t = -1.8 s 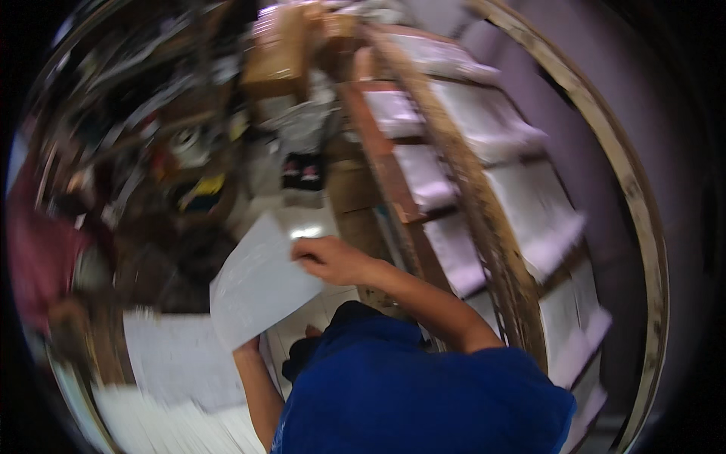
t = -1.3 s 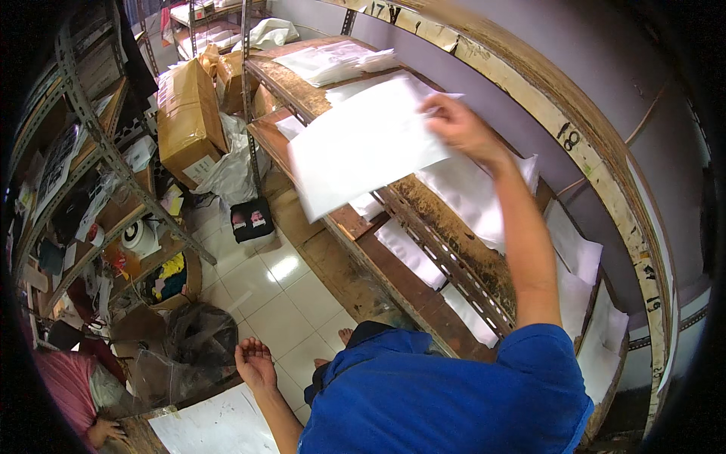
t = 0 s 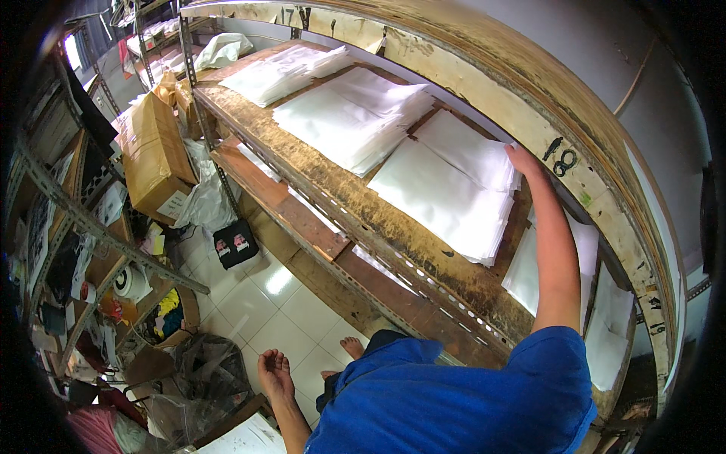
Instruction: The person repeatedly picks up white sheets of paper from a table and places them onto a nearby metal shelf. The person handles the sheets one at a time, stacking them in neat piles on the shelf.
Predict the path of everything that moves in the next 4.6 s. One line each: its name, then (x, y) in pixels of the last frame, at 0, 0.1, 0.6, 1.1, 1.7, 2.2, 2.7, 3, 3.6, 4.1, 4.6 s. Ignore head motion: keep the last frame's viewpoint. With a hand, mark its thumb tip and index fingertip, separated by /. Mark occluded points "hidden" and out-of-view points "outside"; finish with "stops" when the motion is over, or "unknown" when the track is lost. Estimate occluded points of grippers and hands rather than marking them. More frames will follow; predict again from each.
left hand: (259, 357)/(267, 355) (259, 357)/(267, 355) (261, 353)/(270, 351) (267, 347)/(275, 346) (269, 345)/(277, 344) (272, 348)/(280, 346) (279, 338)/(287, 336) (283, 342)/(290, 341) (285, 363)/(294, 360) (305, 429)/(312, 425) outside
right hand: (506, 147)/(514, 139) (499, 146)/(510, 134) (499, 159)/(506, 153) (499, 161)/(506, 154) (484, 148)/(491, 130) (437, 216)/(439, 196) (448, 250)/(445, 235) (449, 250)/(449, 235) (344, 243)/(335, 215) (325, 232)/(318, 197) (329, 192)/(322, 176)

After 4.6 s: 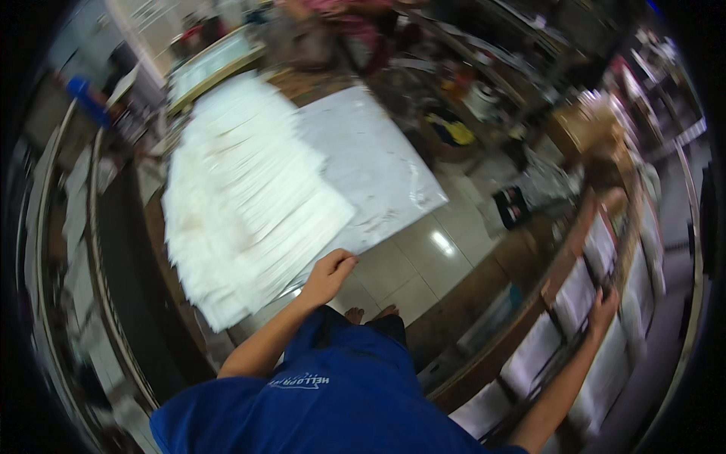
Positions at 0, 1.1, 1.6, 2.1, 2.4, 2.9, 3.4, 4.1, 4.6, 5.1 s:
left hand: (355, 261)/(358, 263) (337, 290)/(335, 271) (293, 310)/(283, 299) (256, 266)/(219, 263) (254, 256)/(211, 258) (254, 248)/(210, 257) (255, 245)/(225, 256) (256, 239)/(239, 255) (241, 238)/(256, 235) (234, 236)/(244, 241)
right hand: (604, 289)/(611, 283) (602, 279)/(607, 277) (600, 277)/(606, 274) (599, 278)/(609, 273) (598, 278)/(607, 273) (600, 277)/(608, 272) (599, 277)/(606, 273) (598, 277)/(606, 274) (593, 279)/(600, 276) (591, 280)/(599, 277)

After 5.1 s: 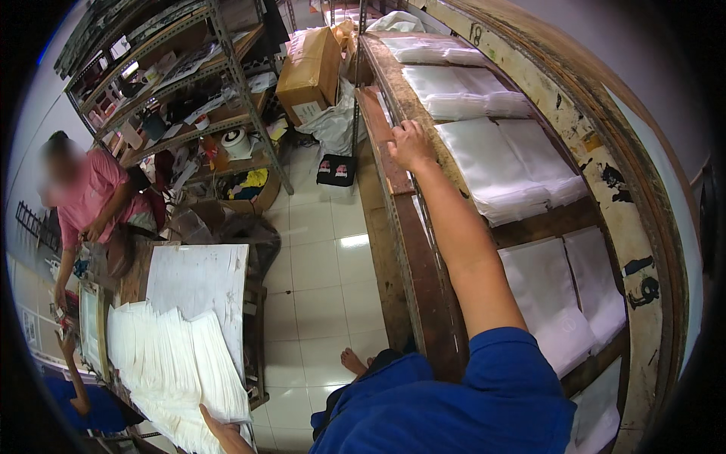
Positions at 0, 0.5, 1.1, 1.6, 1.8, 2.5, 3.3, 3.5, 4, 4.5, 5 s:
bundle of white sheets: (218, 369) (223, 364) (233, 370) (247, 381) (247, 379) (246, 385) (246, 386) (244, 376) (236, 355) (212, 338) (146, 340)
left hand: (200, 405)/(214, 402) (211, 404)/(214, 395) (225, 411)/(229, 405) (233, 418)/(237, 415) (233, 416)/(238, 415) (233, 420)/(241, 420) (235, 421)/(242, 420) (236, 414)/(243, 413) (223, 394)/(229, 396) (195, 372)/(197, 376) (131, 367)/(135, 369)
right hand: (391, 144)/(396, 132) (400, 141)/(401, 127) (290, 244)/(283, 229) (226, 339)/(224, 312) (228, 340)/(228, 314) (237, 348)/(236, 341) (241, 350)/(240, 345) (240, 337)/(240, 334) (246, 315)/(244, 314) (230, 297)/(228, 294) (156, 301)/(155, 298)

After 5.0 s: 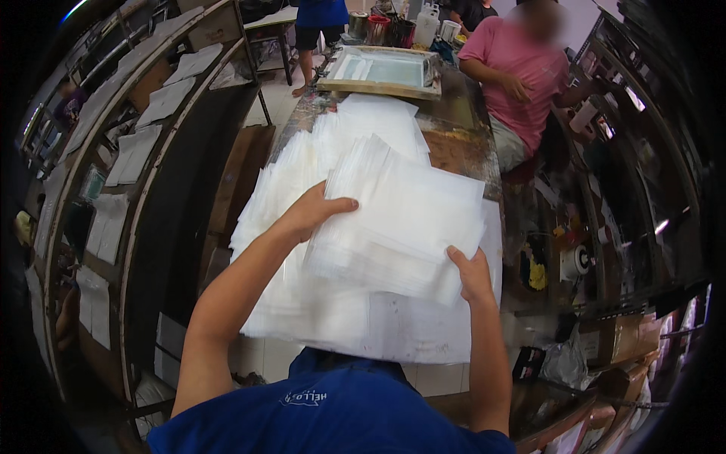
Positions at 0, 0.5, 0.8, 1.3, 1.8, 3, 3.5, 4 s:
bundle of white sheets: (397, 221) (383, 107) (378, 115) (368, 133) (370, 133) (358, 146) stops
left hand: (358, 204)/(351, 190) (357, 94)/(354, 91) (356, 103)/(351, 105) (345, 120)/(331, 124) (345, 117)/(330, 118) (345, 126)/(335, 111) (301, 273)/(283, 250) (318, 258)/(278, 236)
right hand: (451, 248)/(451, 236) (423, 118)/(425, 116) (412, 119)/(415, 117) (404, 141)/(405, 140) (408, 144)/(413, 132) (383, 150)/(391, 137) (405, 248)/(413, 228) (401, 317)/(414, 298)

